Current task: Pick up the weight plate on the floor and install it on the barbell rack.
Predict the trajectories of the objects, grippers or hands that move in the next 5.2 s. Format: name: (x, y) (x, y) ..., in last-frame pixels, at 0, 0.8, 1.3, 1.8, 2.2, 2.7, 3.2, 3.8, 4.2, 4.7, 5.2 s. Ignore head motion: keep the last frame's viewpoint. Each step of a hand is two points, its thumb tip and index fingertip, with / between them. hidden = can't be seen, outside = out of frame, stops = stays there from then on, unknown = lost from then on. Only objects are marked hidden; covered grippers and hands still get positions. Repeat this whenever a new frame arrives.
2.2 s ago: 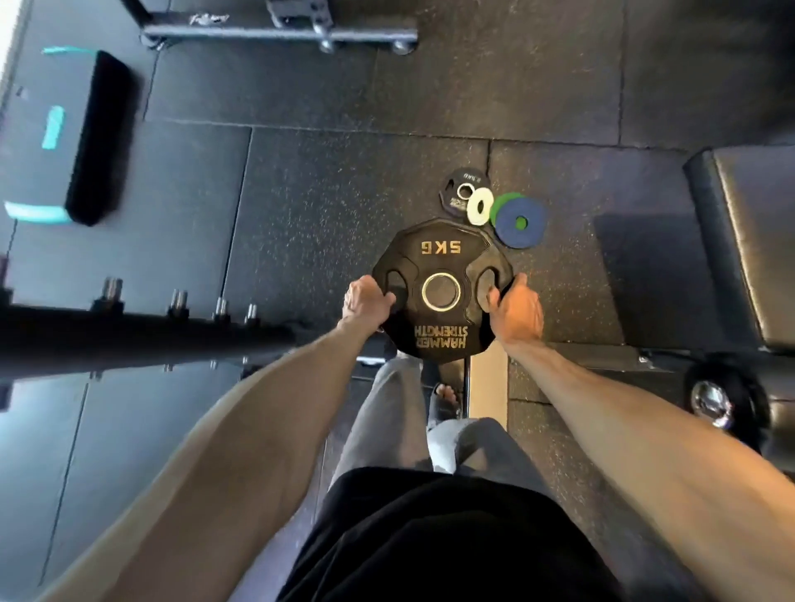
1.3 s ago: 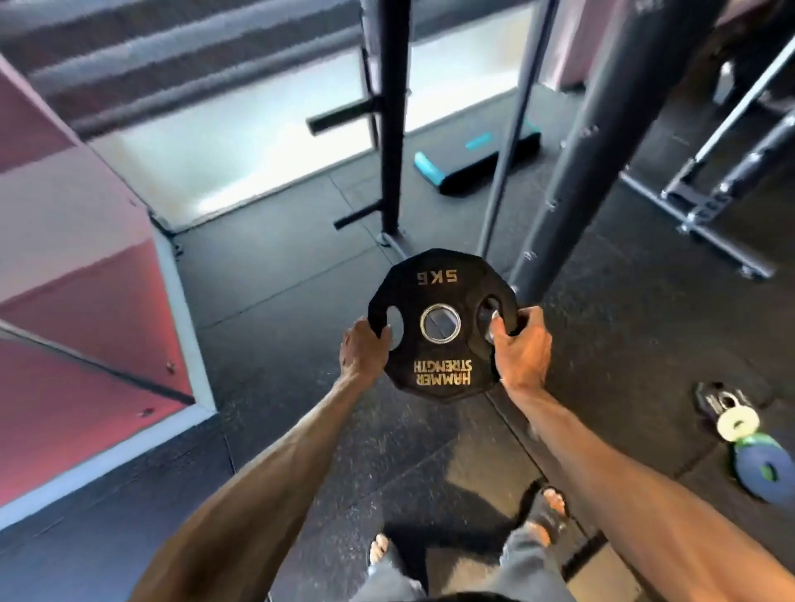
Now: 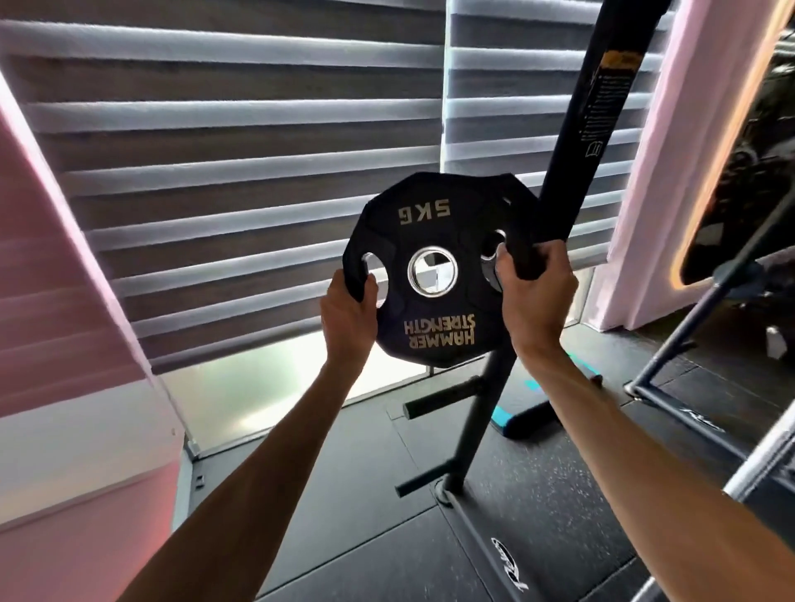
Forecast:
black 5 kg weight plate: (432, 271) (451, 258) (472, 251) (469, 244) (464, 240) hidden hidden hidden hidden hidden hidden
left hand: (366, 274)/(359, 279) (393, 253)/(392, 252) (430, 254)/(430, 261) (438, 282)/(440, 303) (522, 460)/(511, 467) outside unknown
right hand: (505, 245)/(522, 256) (469, 232)/(484, 239) (478, 224)/(512, 226) (497, 249)/(528, 251) (612, 502)/(636, 512) outside unknown

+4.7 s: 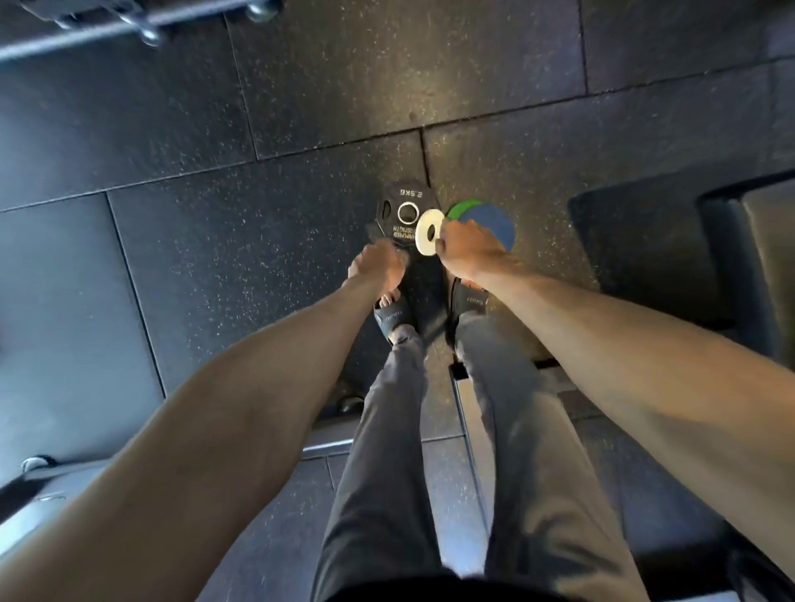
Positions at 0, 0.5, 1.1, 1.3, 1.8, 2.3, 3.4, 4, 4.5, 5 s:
black 2.5 kg weight plate: (407, 215) (407, 215) (407, 214) (402, 207) (359, 139) (136, 382) outside outside outside outside
left hand: (394, 257)/(387, 255) (386, 217)/(372, 208) (378, 212)/(370, 200) (370, 207)/(365, 198) (300, 157)/(284, 144) (63, 472)/(91, 484) outside outside outside outside
right hand: (441, 235)/(447, 238) (440, 199)/(442, 197) (432, 212)/(438, 201) (430, 203)/(433, 185) (403, 112)/(414, 95) (148, 282)/(118, 231) outside outside outside unknown

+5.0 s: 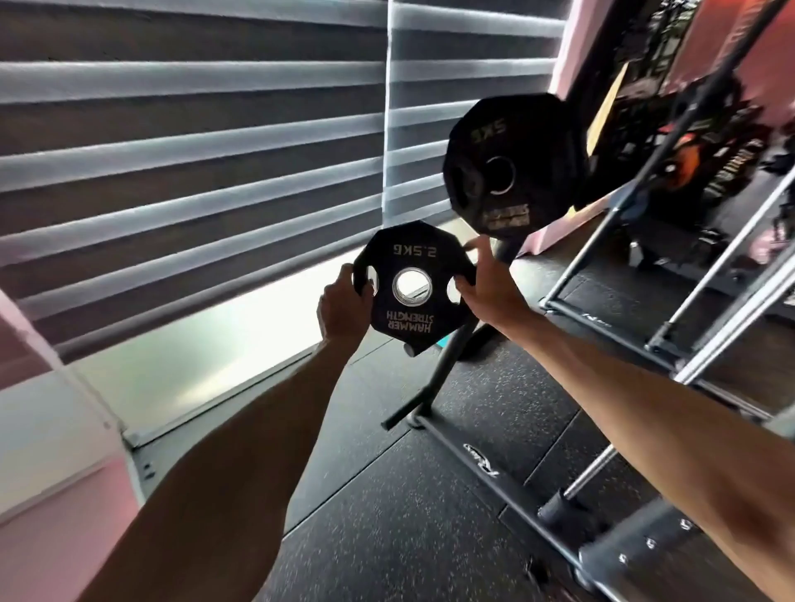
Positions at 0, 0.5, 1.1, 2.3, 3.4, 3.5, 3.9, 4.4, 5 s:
black 2.5 kg weight plate: (412, 285) (476, 178) (475, 181) (507, 170) hidden hidden hidden hidden hidden
left hand: (370, 275)/(359, 270) (430, 168)/(420, 149) (441, 176)/(440, 165) (523, 91)/(527, 88) outside outside outside outside outside
right hand: (464, 275)/(470, 250) (532, 173)/(538, 147) (524, 174)/(533, 150) (602, 145)/(624, 138) outside outside outside outside outside

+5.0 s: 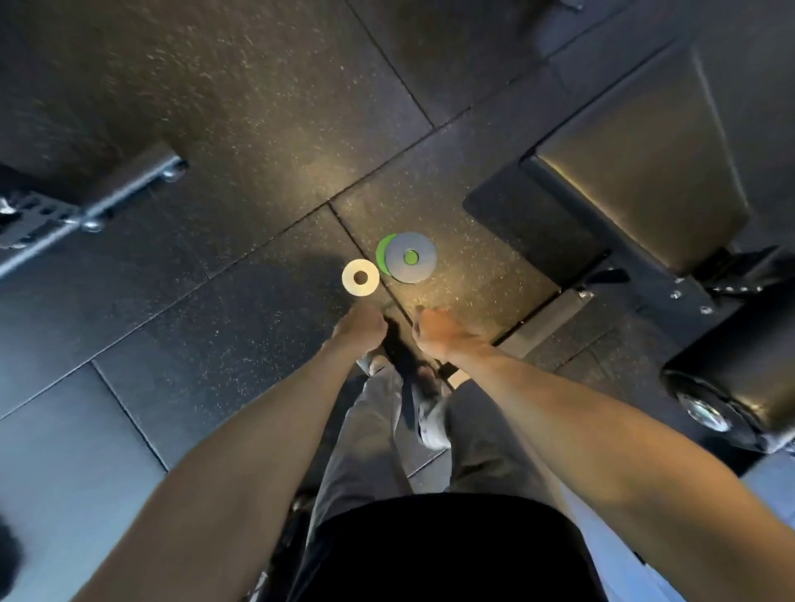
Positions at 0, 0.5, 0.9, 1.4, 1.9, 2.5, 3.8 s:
blue weight plate: (411, 257) (411, 257) (411, 257) (412, 256) (414, 241) (422, 218) (450, 339)
green weight plate: (384, 253) (384, 253) (384, 253) (384, 253) (384, 253) (396, 254) (356, 327)
left hand: (379, 316)/(377, 324) (391, 277)/(392, 278) (398, 272)/(393, 276) (401, 270)/(397, 280) (405, 272)/(395, 260) (403, 278)/(397, 261) (358, 345)/(341, 341)
right hand: (418, 322)/(420, 322) (426, 280)/(424, 268) (420, 272)/(419, 265) (421, 266)/(420, 266) (422, 255)/(422, 238) (422, 223)/(426, 230) (451, 337)/(466, 340)

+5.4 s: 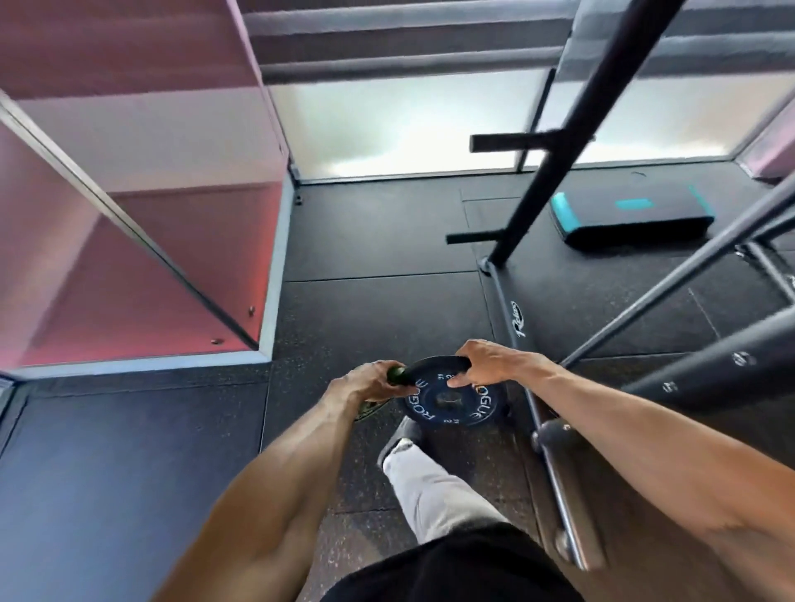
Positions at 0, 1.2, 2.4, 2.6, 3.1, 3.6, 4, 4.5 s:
blue weight plate: (450, 392) (407, 175) (470, 137) (479, 132) (530, 126) stops
green weight plate: (376, 397) hidden (449, 77) (448, 82) (454, 87) (448, 88) (456, 89) (480, 91)
right hand: (448, 380)/(458, 376) (410, 157)/(420, 161) (472, 122)/(488, 129) (481, 121)/(494, 125) (535, 120)/(547, 123) (468, 130)/(475, 128) (467, 136)/(478, 131) (494, 129)/(499, 125)

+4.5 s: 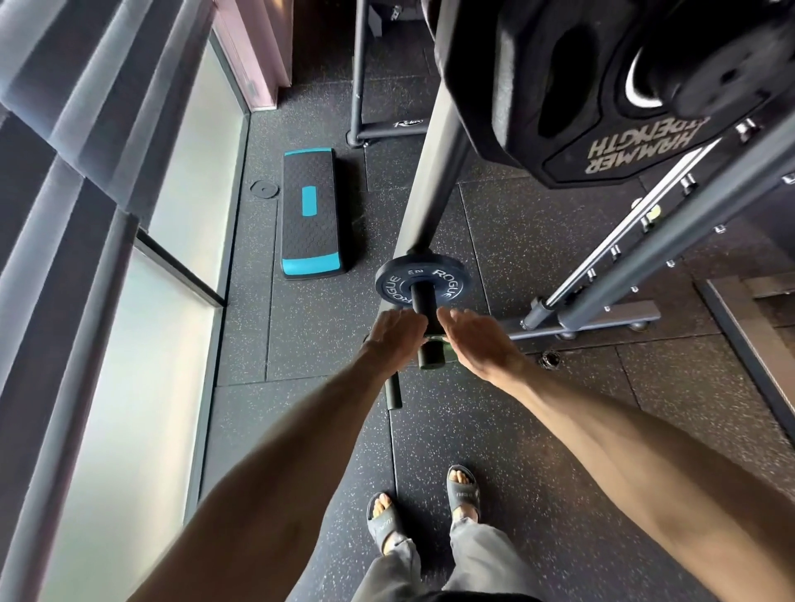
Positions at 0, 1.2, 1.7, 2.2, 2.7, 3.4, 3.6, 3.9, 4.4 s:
green weight plate: (429, 343) (450, 307) hidden hidden hidden hidden hidden hidden hidden
left hand: (420, 333)/(412, 329) (738, 338)/(712, 338) outside outside outside outside outside/(786, 119) (749, 119)/(743, 127) (672, 192)/(666, 192)
right hand: (457, 329)/(449, 322) (756, 344)/(746, 345) outside outside outside outside outside (768, 121)/(768, 128) (691, 188)/(686, 190)

